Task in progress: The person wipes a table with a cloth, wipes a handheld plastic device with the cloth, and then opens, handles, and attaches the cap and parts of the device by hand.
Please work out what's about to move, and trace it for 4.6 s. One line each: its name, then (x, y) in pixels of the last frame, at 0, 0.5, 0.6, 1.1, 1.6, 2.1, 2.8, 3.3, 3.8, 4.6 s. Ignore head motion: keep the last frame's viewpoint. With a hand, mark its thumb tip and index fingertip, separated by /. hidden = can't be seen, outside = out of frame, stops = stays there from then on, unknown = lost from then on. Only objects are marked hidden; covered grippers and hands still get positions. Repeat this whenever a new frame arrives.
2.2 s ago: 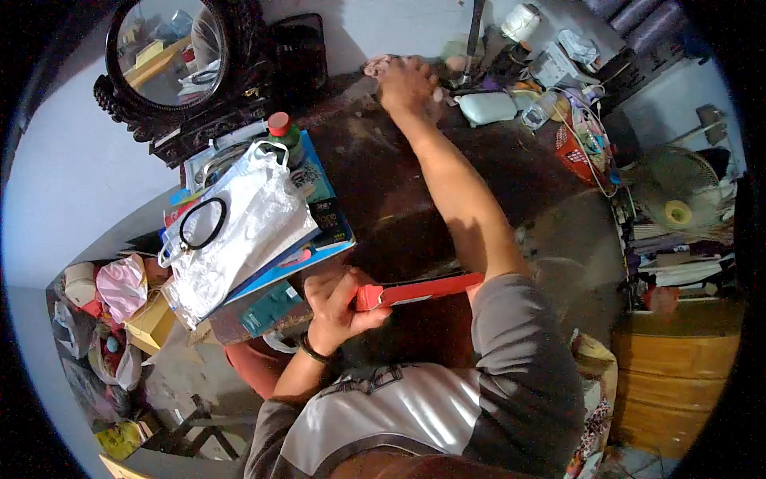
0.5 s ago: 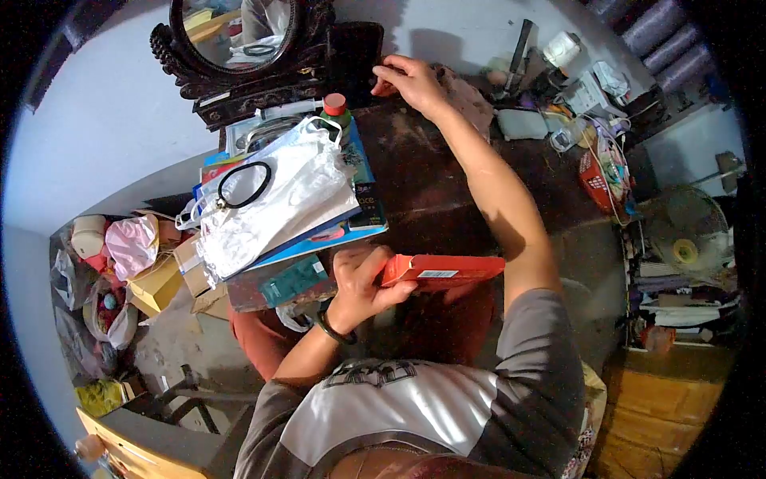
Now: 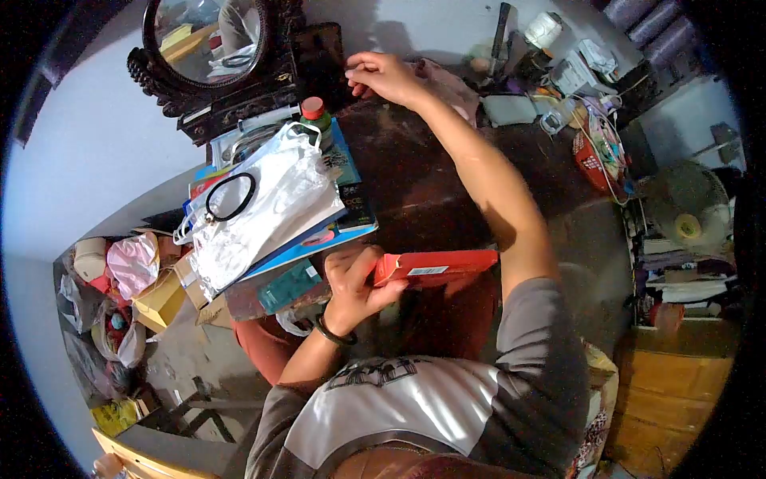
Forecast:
pink cloth: (448, 91) (411, 83) (400, 84) (430, 77) (445, 86) (435, 98) (406, 122) (398, 121) (404, 137) (471, 196)
flat red box: (436, 266) (436, 269) (436, 268) (420, 264) (424, 268) (425, 265) (434, 263) (433, 263) (425, 260) (433, 264)
left hand: (411, 280)/(381, 264) (414, 284)/(382, 263) (412, 281)/(380, 256) (389, 278)/(363, 258) (390, 283)/(362, 255) (393, 274)/(369, 250) (408, 274)/(380, 257) (409, 272)/(381, 259) (397, 268)/(373, 247) (405, 271)/(383, 258)
right hand: (348, 73)/(345, 65) (405, 88)/(401, 69) (378, 82)/(376, 72) (414, 89)/(400, 74) (435, 93)/(437, 85) (423, 116)/(420, 99) (403, 151)/(390, 137) (392, 133)/(379, 117) (396, 160)/(379, 147) (471, 219)/(457, 193)

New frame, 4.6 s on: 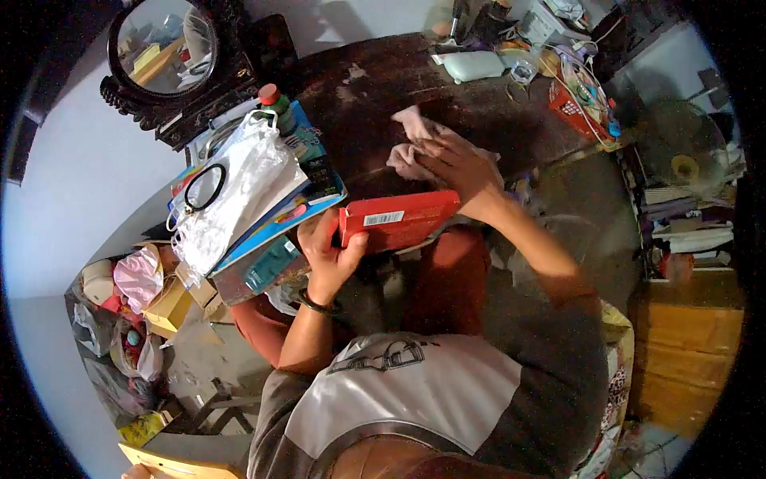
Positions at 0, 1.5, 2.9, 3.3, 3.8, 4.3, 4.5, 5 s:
pink cloth: (425, 146) (453, 122) (490, 139) (509, 131) (516, 142) stops
flat red box: (397, 220) (380, 215) (353, 203) (383, 210) (466, 168) (437, 138) (413, 144) (410, 152)
light blue bear-shaped lint roller: (472, 66) (472, 66) (472, 66) (472, 66) (459, 66) (453, 42) (490, 11) (525, 77)
left hand: (368, 230)/(348, 221) (349, 223)/(336, 209) (309, 219)/(315, 209) (349, 220)/(333, 209) (451, 174)/(422, 155) (414, 119)/(397, 129) (402, 125)/(372, 118) (478, 196)/(456, 125)
right hand: (438, 173)/(418, 149) (456, 136)/(443, 116) (505, 159)/(496, 142) (510, 127)/(516, 108) (486, 71)/(462, 43) (460, 60)/(455, 19) (483, 36)/outside (577, 85)/(569, 48)

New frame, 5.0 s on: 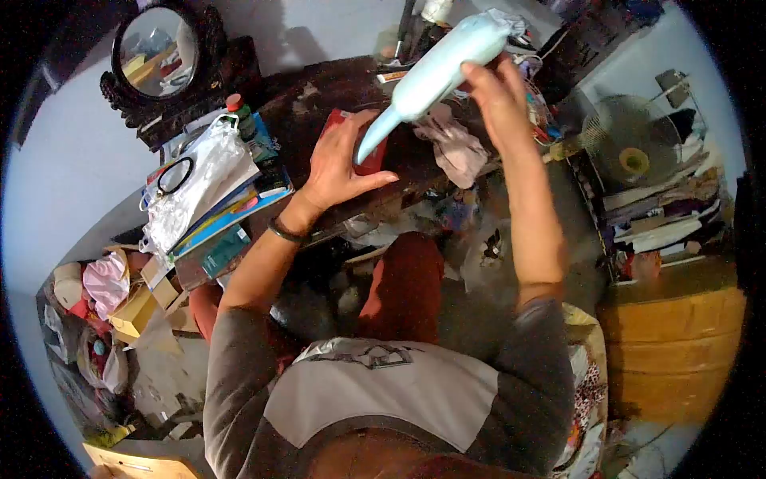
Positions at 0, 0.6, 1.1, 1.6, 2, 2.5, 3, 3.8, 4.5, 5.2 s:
pink cloth: (454, 146) (437, 136) (360, 208) (308, 203) (300, 209) (316, 283) (341, 226) (395, 265) (383, 280) (409, 285)
light blue bear-shaped lint roller: (436, 74) (353, 236) (329, 255) (325, 267) (328, 263) (332, 234) (318, 274) (321, 252) (307, 247) (315, 247)
left hand: (398, 174)/(375, 115) (361, 323)/(361, 300) (352, 317)/(348, 304) (344, 316)/(348, 309) (344, 314)/(345, 306) (339, 312)/(342, 305) (317, 306)/(337, 312) (341, 303)/(345, 299) (333, 303)/(335, 294) (334, 300)/(333, 293)
right hand: (465, 65)/(468, 43) (429, 158)/(444, 125) (379, 240)/(377, 216) (307, 212)/(309, 197) (299, 225)/(300, 211) (324, 311)/(323, 293) (362, 206)/(360, 193) (421, 247)/(371, 239) (431, 253)/(411, 244) (468, 219)/(450, 220)

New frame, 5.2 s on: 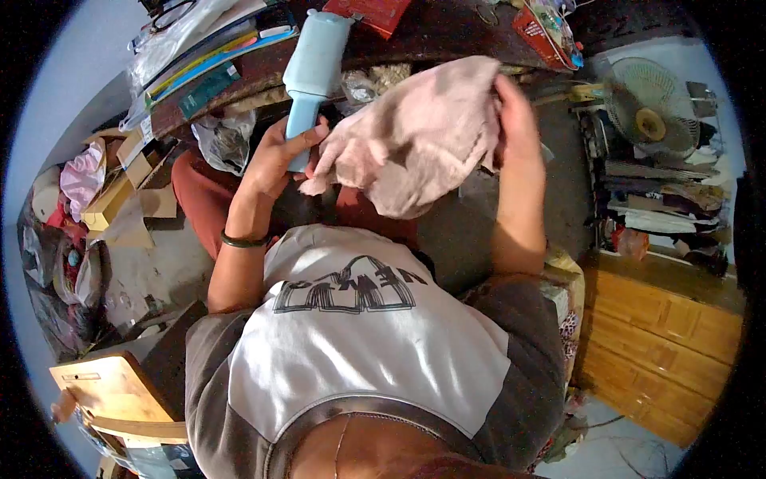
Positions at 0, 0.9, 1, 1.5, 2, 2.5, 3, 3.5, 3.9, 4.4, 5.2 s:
pink cloth: (413, 134) (465, 67) (446, 47) (379, 122) (348, 143) (407, 139) (452, 81) (317, 47) (299, 112) (325, 76) (315, 148)
light blue bear-shaped lint roller: (314, 69) (291, 33) (289, 24) (274, 9) (329, 4) (300, 40) (325, 71) (314, 98) (320, 66) (317, 91) (333, 80)
left hand: (324, 128)/(323, 127) (335, 114)/(326, 104) (330, 119)/(322, 104) (318, 82)/(314, 65) (368, 76)/(361, 50) (328, 132)/(326, 113) (336, 136)/(340, 143) (323, 136)/(335, 147) (288, 130)/(325, 140) (300, 127)/(326, 150) (309, 138)/(326, 141)
right hand: (491, 71)/(469, 72) (625, 34)/outside (603, 12)/outside (453, 60)/(431, 56) (337, 186)/(343, 140) (448, 121)/(416, 102) (458, 74)/(477, 44) (318, 64)/(304, 29) (308, 135)/(294, 104) (329, 88)/(333, 61) (319, 167)/(312, 132)

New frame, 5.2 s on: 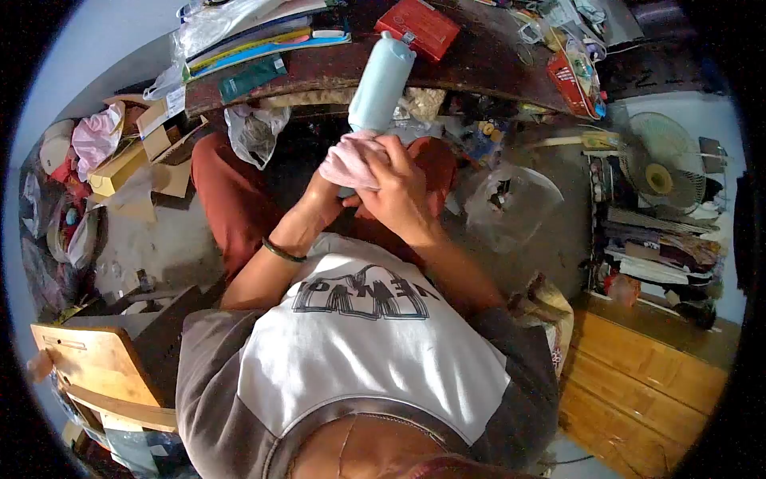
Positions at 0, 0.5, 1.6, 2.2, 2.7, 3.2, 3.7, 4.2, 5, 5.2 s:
pink cloth: (354, 160) (384, 159) (364, 65) (380, 77) (359, 136) (404, 80) (367, 121) (353, 104) (350, 127) (384, 44)
light blue bear-shaped lint roller: (378, 96) (400, 84) (362, 111) (363, 105) (373, 95) (368, 103) (373, 91) (374, 88) (375, 86) (370, 102)
left hand: (346, 148)/(360, 154) (379, 190)/(361, 132) (364, 144)/(369, 164) (366, 151)/(366, 165) (335, 127)/(360, 164) (339, 124)/(364, 167) (337, 123)/(362, 166) (339, 125)/(365, 168) (338, 127)/(365, 169) (345, 121)/(370, 164)
right hand: (355, 179)/(355, 144) (384, 157)/(378, 141) (366, 76)/(381, 49) (382, 87)/(396, 60) (357, 147)/(366, 113) (398, 84)/(413, 67) (370, 126)/(376, 101) (361, 109)/(358, 82) (361, 123)/(356, 99) (386, 58)/(397, 32)

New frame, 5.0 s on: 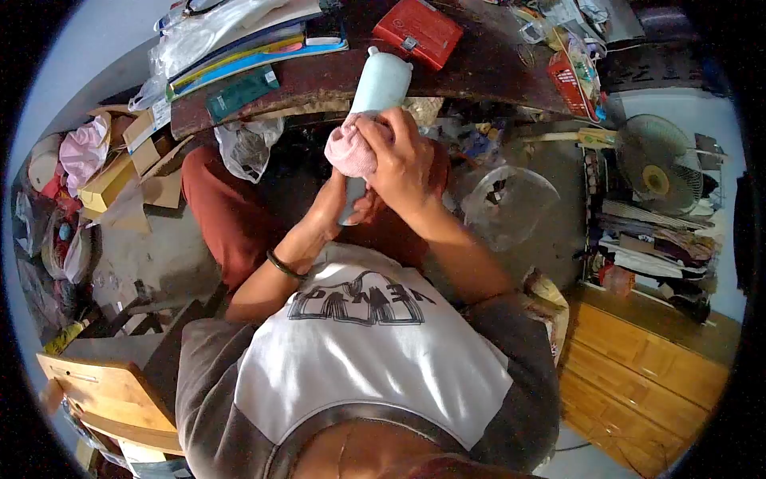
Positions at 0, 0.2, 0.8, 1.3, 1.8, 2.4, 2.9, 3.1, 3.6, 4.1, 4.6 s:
pink cloth: (352, 148) (385, 55) (380, 71) (375, 63) (413, 69) (443, 83) (492, 93) (448, 126) (451, 139) (446, 138) (450, 152)
light blue bear-shaped lint roller: (376, 101) (372, 119) (367, 125) (366, 120) (383, 127) (397, 136) (408, 142) (399, 130) (403, 141) (402, 135) (377, 126)
left hand: (338, 146)/(367, 188) (345, 141)/(373, 186) (344, 139)/(371, 183) (371, 139)/(374, 168) (384, 172)/(353, 150) (391, 185)/(363, 151) (381, 192)/(383, 219) (362, 178)/(392, 209) (371, 182)/(374, 229) (381, 190)/(387, 207) (324, 148)/(375, 201)
right hand: (363, 143)/(358, 119) (387, 69)/(400, 41) (381, 81)/(393, 52) (384, 75)/(394, 46) (413, 80)/(434, 50) (441, 89)/(470, 58) (474, 94)/(505, 73) (419, 133)/(439, 107) (437, 130)/(434, 118) (436, 122)/(430, 112) (455, 131)/(455, 123)

